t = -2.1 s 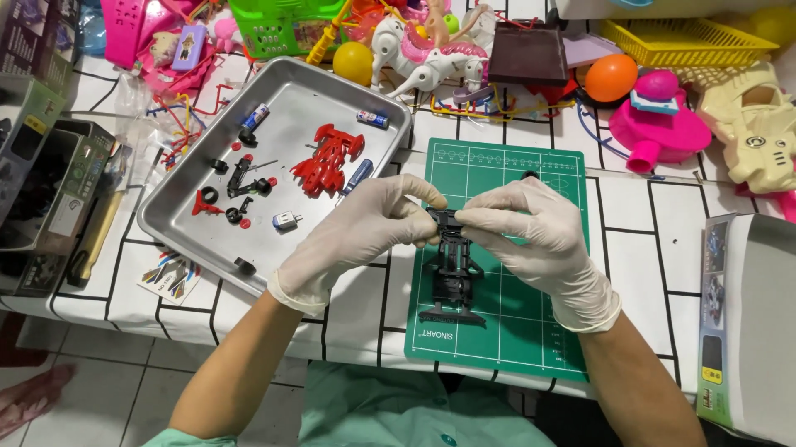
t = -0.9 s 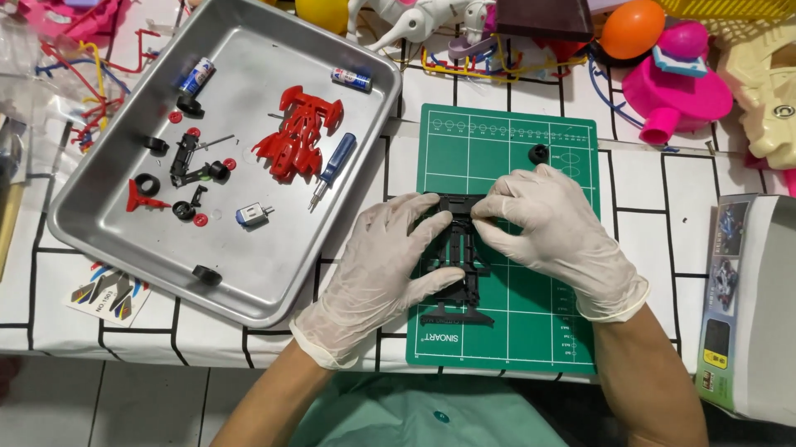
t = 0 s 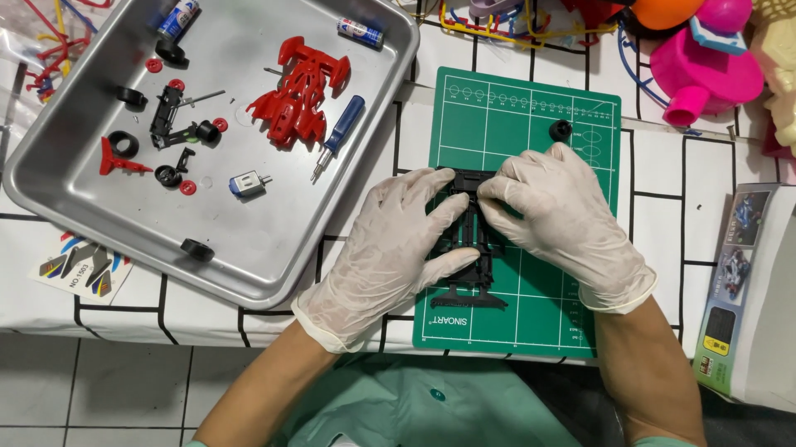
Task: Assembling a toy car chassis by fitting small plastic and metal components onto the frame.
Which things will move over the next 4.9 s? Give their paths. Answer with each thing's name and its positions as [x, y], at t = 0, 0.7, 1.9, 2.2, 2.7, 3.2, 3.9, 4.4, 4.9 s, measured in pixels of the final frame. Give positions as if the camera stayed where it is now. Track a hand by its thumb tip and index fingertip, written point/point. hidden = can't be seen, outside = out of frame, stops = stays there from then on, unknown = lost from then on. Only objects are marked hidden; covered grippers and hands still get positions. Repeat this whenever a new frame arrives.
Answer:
black toy car chassis: [469, 238] [460, 235] [458, 236] [458, 237] [455, 239] stops
left hand: [479, 255]/[467, 196] [472, 256]/[455, 198] [465, 252]/[457, 201] [464, 253]/[460, 199] [464, 254]/[463, 196] [461, 256]/[458, 197] [457, 255]/[458, 194] [457, 252]/[455, 194] [456, 250]/[449, 191]
right hand: [481, 198]/[492, 198] [468, 190]/[465, 189] [469, 193]/[465, 191] [472, 191]/[466, 193] [468, 197]/[464, 194] [467, 195]/[469, 196] [473, 195]/[462, 195] [467, 194]/[462, 189] [463, 188]/[459, 191]

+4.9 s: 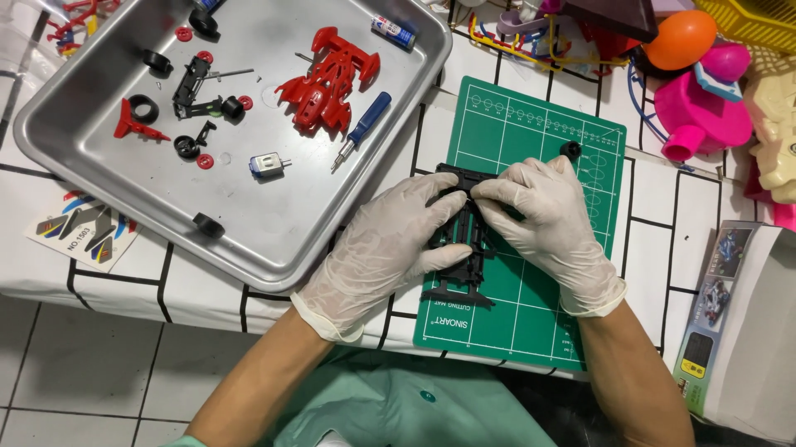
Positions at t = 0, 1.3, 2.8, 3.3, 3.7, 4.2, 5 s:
black toy car chassis: [463, 236] [480, 241] [466, 260] [466, 258] [474, 257] [483, 252] [485, 252]
left hand: [468, 251]/[466, 193] [496, 225]/[490, 181] [481, 213]/[476, 229] [480, 213]/[475, 223] [483, 211]/[481, 220] [471, 214]/[467, 192] [324, 193]/[355, 163]
right hand: [478, 193]/[474, 195] [498, 192]/[496, 192] [491, 208]/[491, 215] [516, 197]/[490, 207] [514, 193]/[522, 175] [524, 190]/[504, 179] [516, 185]/[499, 184]

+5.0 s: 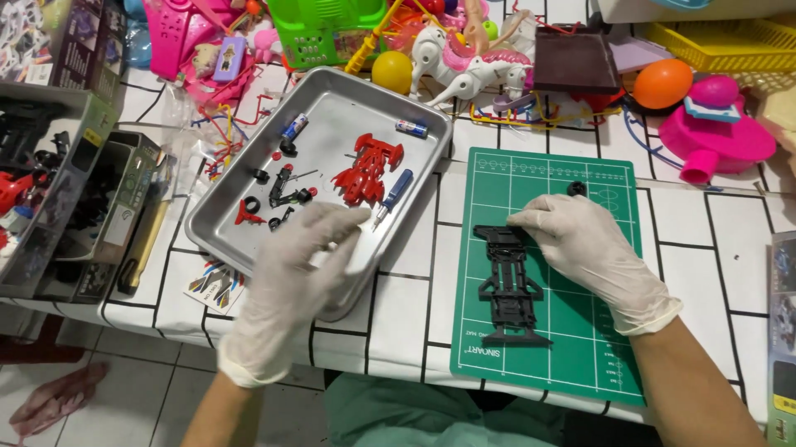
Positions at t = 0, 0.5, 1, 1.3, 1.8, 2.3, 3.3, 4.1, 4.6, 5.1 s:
black plastic gear cover: [280, 185] [280, 185] [280, 185] [284, 180] [279, 173] [340, 181] [524, 206] [507, 236] stops
left hand: [357, 239]/[373, 214] [288, 204]/[296, 178] [284, 206]/[285, 198] [269, 191]/[271, 181] [280, 183]/[283, 171] [386, 188]/[394, 150] [502, 208]/[508, 188] [490, 225]/[495, 214] [488, 253]/[495, 239] [492, 252]/[496, 239]
right hand: [528, 224]/[513, 226] [519, 228]/[510, 214] [519, 225]/[514, 212] [522, 221]/[518, 215] [534, 211]/[531, 199] [538, 208]/[534, 194] [539, 228]/[531, 207] [526, 245]/[518, 246] stops

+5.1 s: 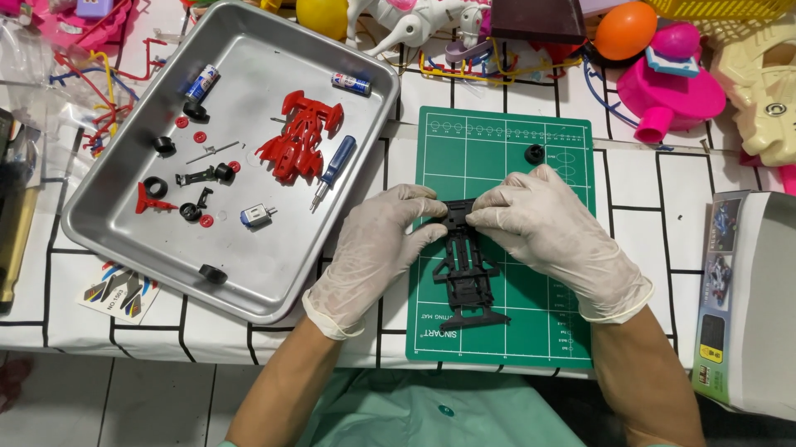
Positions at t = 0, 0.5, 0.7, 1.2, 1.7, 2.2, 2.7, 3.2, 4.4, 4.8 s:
left hand: [445, 228]/[449, 213] [443, 231]/[446, 222] [441, 232]/[444, 225] [449, 232]/[452, 224] [436, 222]/[447, 221] [450, 237]/[451, 226] [447, 230]/[448, 230] [447, 232]/[446, 232] [445, 231]/[451, 221] [444, 231]/[452, 221]

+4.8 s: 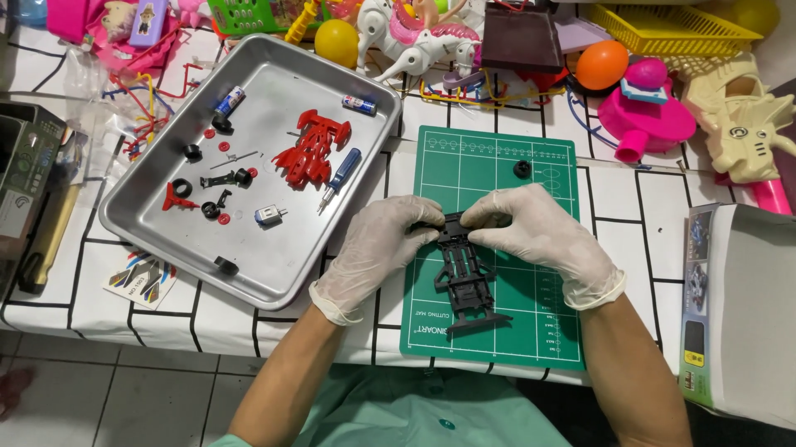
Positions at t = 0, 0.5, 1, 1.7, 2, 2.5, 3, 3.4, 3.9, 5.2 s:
slim black plastic bracket: [218, 180] [218, 180] [218, 180] [218, 180] [219, 182] [221, 184] [187, 183] [188, 200] [190, 223] [190, 223]
left hand: [438, 233]/[446, 223] [434, 223]/[446, 214] [431, 219]/[443, 211] [425, 184]/[426, 196] [235, 166]/[247, 145] [206, 186]/[214, 178] [169, 177]/[183, 172] [162, 220]/[197, 212] [205, 173]/[202, 147] [240, 160]/[241, 144]
right hand: [473, 237]/[457, 222] [471, 235]/[460, 223] [468, 232]/[457, 215] [460, 224]/[453, 203] [467, 208]/[462, 194] [476, 202]/[474, 184] [478, 202]/[477, 183] [477, 206]/[475, 187] [479, 201]/[479, 184] [489, 186]/[488, 171]

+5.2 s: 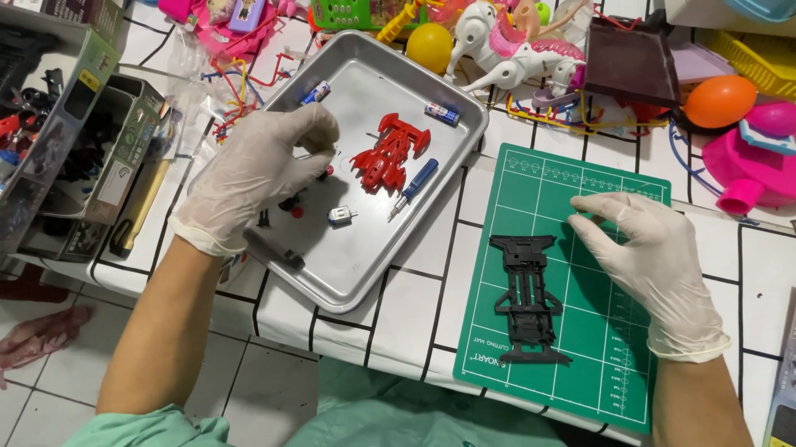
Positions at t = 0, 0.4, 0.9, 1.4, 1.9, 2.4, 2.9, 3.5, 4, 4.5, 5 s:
black toy car chassis: [527, 299] [527, 299] [527, 299] [527, 299] [527, 299] [536, 307] [540, 309] [522, 296] [525, 293] [520, 294] [523, 301]
thin metal shaft with white tip: [372, 135] [372, 135] [372, 135] [369, 130] [361, 123] [521, 261] [562, 275] hidden hidden hidden hidden
left hand: [324, 159]/[329, 144] [471, 261]/[489, 239] [408, 186]/[442, 180] [370, 143]/[374, 128] [337, 129]/[345, 122] [512, 262]/[516, 267] [561, 276]/[559, 286] [529, 379]/[526, 296] [513, 360]/[514, 305] [509, 360]/[517, 306] [510, 363]/[522, 309]
right hand: [573, 220]/[574, 204] [558, 233]/[563, 220] [572, 229]/[577, 216] [575, 229]/[579, 218] [576, 230]/[580, 216] [557, 266]/[560, 260] [568, 269]/[571, 268] [557, 327]/[555, 323] [540, 320]/[539, 311] [536, 313]/[541, 314] [556, 324]/[538, 320]

